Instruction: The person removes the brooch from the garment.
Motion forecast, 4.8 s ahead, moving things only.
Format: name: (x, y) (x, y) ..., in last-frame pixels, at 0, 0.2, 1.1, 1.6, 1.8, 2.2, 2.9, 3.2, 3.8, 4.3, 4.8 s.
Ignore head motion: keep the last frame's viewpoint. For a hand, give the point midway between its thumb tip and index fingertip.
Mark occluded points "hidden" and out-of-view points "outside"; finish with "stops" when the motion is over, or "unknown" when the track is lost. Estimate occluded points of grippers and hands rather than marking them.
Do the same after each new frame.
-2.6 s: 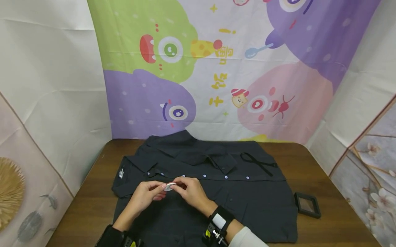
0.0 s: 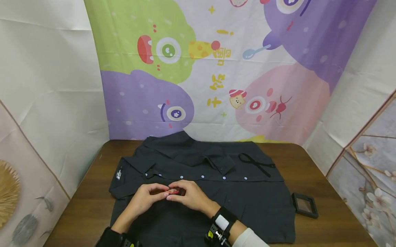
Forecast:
round red brooch: (173, 191) (173, 192) (172, 195) (172, 195) (173, 195) (174, 194) (174, 192) (174, 190) (176, 187) (180, 182) (186, 177)
right hand: (168, 189) (169, 189) (170, 193) (171, 193) (172, 193) (172, 193) (172, 191) (172, 189) (174, 185) (178, 181) (184, 177)

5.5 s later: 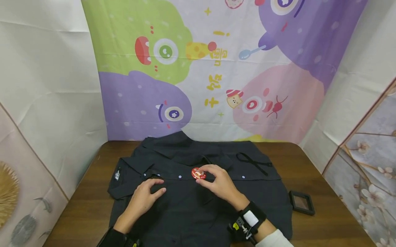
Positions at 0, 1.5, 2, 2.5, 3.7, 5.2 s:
round red brooch: (199, 174) (223, 174) (225, 173) (228, 173) (241, 172) (258, 178)
right hand: (196, 174) (219, 174) (222, 172) (224, 172) (237, 171) (252, 176)

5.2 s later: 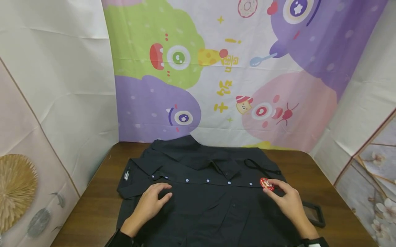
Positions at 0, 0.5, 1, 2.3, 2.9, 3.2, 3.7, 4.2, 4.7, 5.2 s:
round red brooch: (267, 185) (276, 187) (281, 190) (305, 194) (312, 202) (313, 206) (313, 209) (313, 211) stops
right hand: (260, 183) (269, 185) (274, 187) (296, 191) (303, 198) (304, 201) (305, 205) stops

